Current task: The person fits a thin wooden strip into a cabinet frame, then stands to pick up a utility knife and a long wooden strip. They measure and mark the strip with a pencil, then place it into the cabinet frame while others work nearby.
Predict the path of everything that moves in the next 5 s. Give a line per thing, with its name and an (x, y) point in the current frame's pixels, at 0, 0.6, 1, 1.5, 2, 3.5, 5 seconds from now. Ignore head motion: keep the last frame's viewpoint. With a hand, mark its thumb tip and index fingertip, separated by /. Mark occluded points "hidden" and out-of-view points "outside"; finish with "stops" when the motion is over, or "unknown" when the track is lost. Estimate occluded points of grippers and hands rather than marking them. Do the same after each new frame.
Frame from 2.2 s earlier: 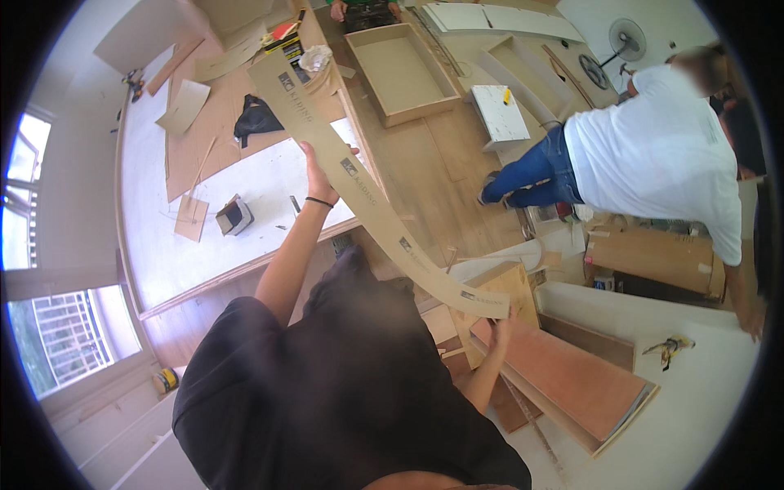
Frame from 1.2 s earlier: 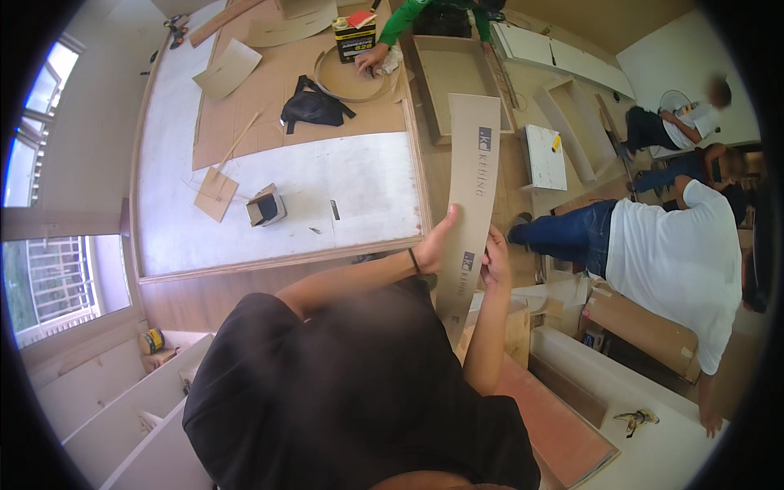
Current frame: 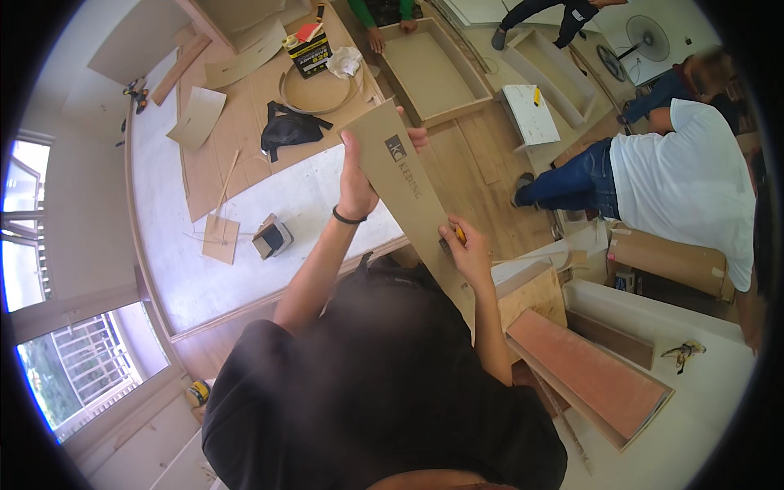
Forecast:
long tan veneer strip: (423, 214) (430, 221) (431, 220) (442, 237) (437, 248) (427, 234) (444, 226)
yellow pencil: (458, 233) (483, 222) (491, 228) (508, 244) (478, 247) (509, 239) hidden
left hand: (340, 138)/(400, 118) (327, 141)/(420, 131) (362, 153)/(456, 163) (386, 171)/(474, 195) (386, 178)/(472, 207) (371, 183)/(465, 208) (384, 223)/(404, 173)
right hand: (442, 227)/(450, 221) (478, 222)/(486, 211) (486, 231)/(484, 208) (484, 227)/(480, 213) (460, 231)/(464, 219) (480, 238)/(482, 227) (401, 245)/(418, 215)

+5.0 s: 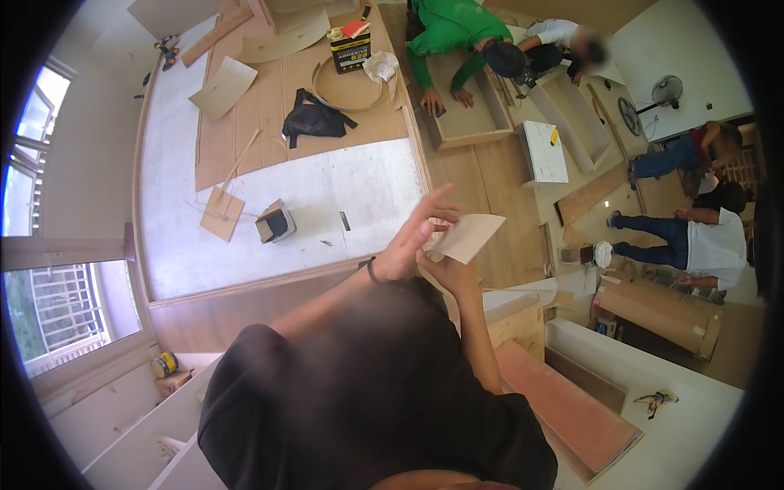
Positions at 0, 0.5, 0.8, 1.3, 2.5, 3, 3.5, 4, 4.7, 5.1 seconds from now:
long tan veneer strip: (463, 241) (459, 238) (430, 223) (426, 215) (457, 230) (529, 281) (596, 299) (597, 279) (608, 183) (600, 132)
yellow pencil: hidden (474, 230) (457, 241) (462, 244) (481, 252) (536, 281) (597, 293) (589, 256) (562, 142) (553, 101)
left hand: (426, 225)/(442, 183) (461, 260)/(480, 210) (386, 204)/(456, 194) (366, 189)/(454, 192) (443, 202)/(487, 196) (552, 286)/(552, 269) (612, 313)/(605, 299) (621, 289)/(617, 269) (573, 182)/(573, 142) (557, 123)/(562, 101)
right hand: (418, 252)/(441, 226) (422, 261)/(447, 231) (414, 261)/(447, 226) (424, 256)/(454, 230) (452, 261)/(476, 235) (534, 277)/(528, 275) (595, 299)/(600, 293) (566, 278)/(588, 257) (575, 165)/(591, 155) (585, 114)/(599, 110)

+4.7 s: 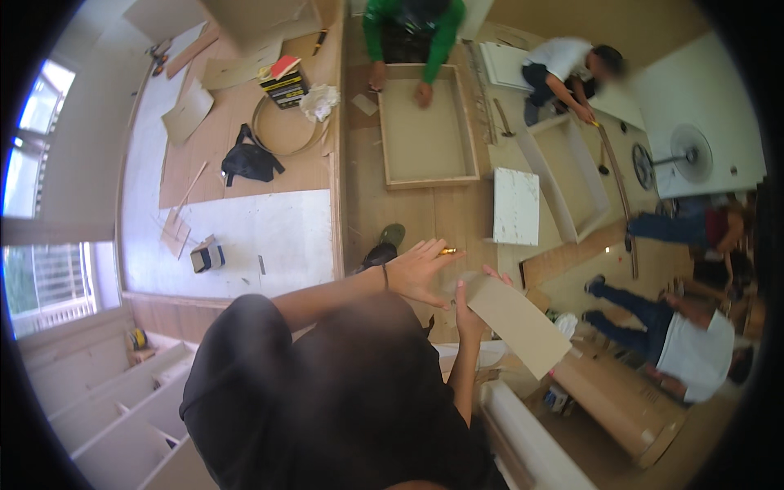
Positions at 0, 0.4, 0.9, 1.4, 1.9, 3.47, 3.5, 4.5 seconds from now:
long tan veneer strip: (505, 316) (521, 240) (502, 210) (511, 217) (573, 225) (675, 154) (679, 150) (646, 88)
yellow pencil: (446, 251) (461, 183) (465, 159) (497, 173) (564, 196) hidden hidden hidden
left hand: (442, 309)/(465, 252) (458, 216)/(475, 184) (457, 191)/(476, 163) (487, 202)/(498, 182) (562, 230)/(561, 203) (683, 161)/(679, 146) (686, 157)/(683, 142) (663, 94)/(654, 82)
right hand: (462, 282)/(496, 270) (492, 217)/(528, 207) (473, 260)/(474, 252) (500, 309)/(501, 310) (568, 300)/(568, 300) (651, 172)/(649, 172) (651, 172)/(650, 172) (635, 127)/(634, 129)

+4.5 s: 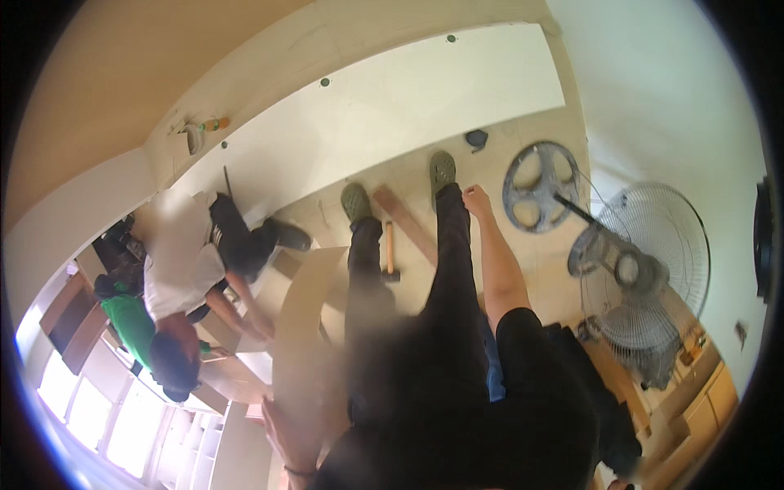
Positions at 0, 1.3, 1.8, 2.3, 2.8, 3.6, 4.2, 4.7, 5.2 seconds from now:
long tan veneer strip: (301, 325) (346, 369) (407, 371) (432, 319) (125, 75) (102, 170) (151, 146) (161, 157) (176, 168)
black tape measure with green blade: (477, 138) (485, 207) (472, 377) (506, 341) (385, 38) (140, 23) (113, 110) (69, 182) (112, 264)
left hand: (321, 409)/(264, 391) (405, 405)/(318, 396) (463, 400)/(380, 359) (503, 372)/(375, 301) (132, 74)/(136, 95) (104, 138)/(122, 195) (144, 105)/(184, 160) (152, 119)/(191, 138) (140, 126)/(173, 135)
right hand: (465, 192)/(468, 190) (463, 192)/(466, 191) (486, 361)/(408, 294) (511, 332)/(426, 246) (428, 85)/(358, 49) (134, 40)/(153, 31) (110, 123)/(129, 109) (63, 193)/(76, 181) (111, 269)/(119, 258)

